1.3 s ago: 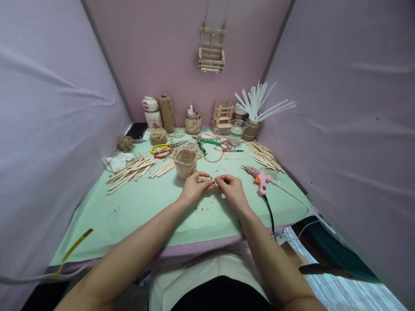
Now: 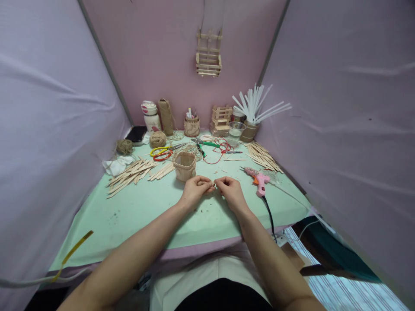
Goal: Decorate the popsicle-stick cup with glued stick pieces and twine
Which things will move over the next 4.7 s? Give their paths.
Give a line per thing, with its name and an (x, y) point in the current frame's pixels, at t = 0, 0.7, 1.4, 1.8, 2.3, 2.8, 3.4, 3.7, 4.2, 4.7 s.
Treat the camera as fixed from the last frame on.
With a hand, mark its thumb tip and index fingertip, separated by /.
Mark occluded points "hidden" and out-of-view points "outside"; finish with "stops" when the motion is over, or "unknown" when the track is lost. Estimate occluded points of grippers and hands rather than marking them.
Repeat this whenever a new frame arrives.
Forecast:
small wooden stick-piece decoration: (214, 184) (215, 183) (215, 175) (215, 173) (214, 171) (218, 178) stops
tiny cut wooden sliver: hidden hidden hidden hidden hidden hidden hidden hidden (218, 165) (218, 174)
left hand: (216, 182)/(210, 181) (216, 181)/(210, 180) (213, 178)/(215, 178) (212, 176)/(216, 175) (212, 170)/(215, 171) (220, 177)/(219, 180) (219, 175)/(215, 177) (218, 174)/(213, 176) (218, 176)/(213, 175) (220, 176)/(216, 176)
right hand: (215, 180)/(216, 184) (218, 177)/(216, 182) (238, 179)/(236, 180) (226, 182)/(222, 183) (211, 190)/(209, 193) (220, 179)/(223, 177) (225, 153)/(224, 155) (215, 155)/(215, 152) (219, 161)/(217, 161) (218, 174)/(218, 175)

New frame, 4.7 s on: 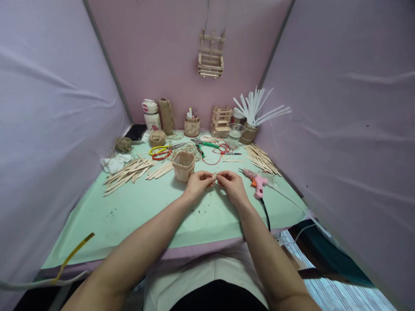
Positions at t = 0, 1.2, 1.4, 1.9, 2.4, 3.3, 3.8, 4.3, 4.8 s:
pink hot glue gun: (258, 181) (258, 181) (258, 181) (259, 180) (247, 176) (244, 180) stops
tiny cut wooden sliver: (217, 175) (221, 192) (222, 194) (222, 197) (222, 197) hidden hidden hidden hidden
right hand: (217, 175)/(217, 176) (223, 190)/(222, 194) (228, 191)/(224, 194) (254, 185)/(258, 194) (244, 178)/(241, 184) (239, 184)/(237, 194) stops

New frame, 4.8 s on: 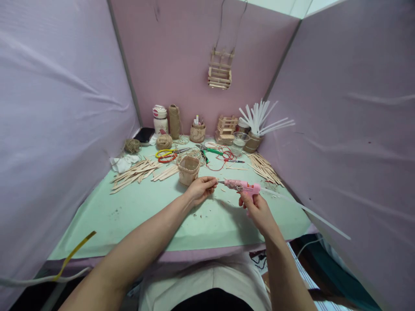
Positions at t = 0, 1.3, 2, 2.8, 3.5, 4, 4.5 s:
pink hot glue gun: (247, 188) (259, 189) stops
tiny cut wooden sliver: hidden (223, 205) (221, 184) (219, 184) (219, 184) (219, 185) hidden
right hand: (242, 192)/(241, 203) (226, 203)/(222, 204) (223, 182)/(221, 182) (221, 184)/(219, 184) (220, 184)/(218, 184) (220, 184)/(218, 185) (221, 183)/(221, 183)

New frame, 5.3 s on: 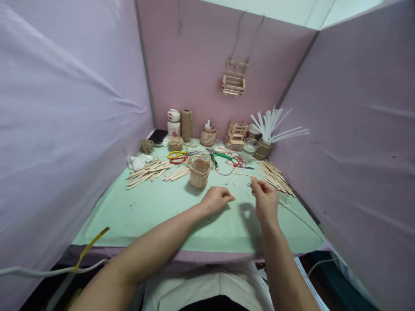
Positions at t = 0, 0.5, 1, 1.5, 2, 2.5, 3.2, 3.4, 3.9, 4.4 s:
pink hot glue gun: (268, 196) (268, 196) (268, 196) (268, 196) (268, 196) (268, 196) (263, 194) (261, 193) (222, 207) (213, 214)
small wooden stick-piece decoration: (252, 179) (215, 185) (196, 189) (193, 187) (194, 191) (185, 189) (178, 200) (179, 205) (175, 215) (162, 222)
left hand: (234, 198)/(232, 201) (202, 198)/(204, 191) (196, 187)/(196, 191) (192, 186)/(193, 187) (191, 191)/(193, 191) (184, 187)/(183, 189) (177, 199)/(178, 199) (177, 202)/(178, 202) (176, 215)/(172, 214) (160, 219)/(156, 223)
right hand: (251, 179)/(251, 184) (216, 187)/(217, 191) (197, 191)/(197, 195) (197, 197)/(196, 189) (194, 203)/(192, 197) (206, 202)/(206, 205) unknown

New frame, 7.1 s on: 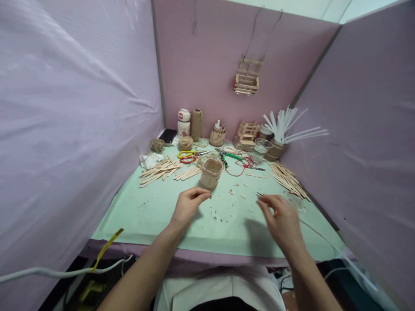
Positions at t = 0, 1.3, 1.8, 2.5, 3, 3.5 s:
small wooden stick-piece decoration: (211, 195) (223, 180) (226, 169) (221, 170) stops
left hand: (211, 194)/(210, 194) (212, 188)/(213, 164) (225, 183)/(216, 168) (227, 183)/(220, 168) (224, 183)/(214, 169) (226, 183)/(215, 169)
right hand: (259, 202)/(258, 204) (226, 178)/(224, 180) (226, 169)/(225, 172) (223, 169)/(221, 173) stops

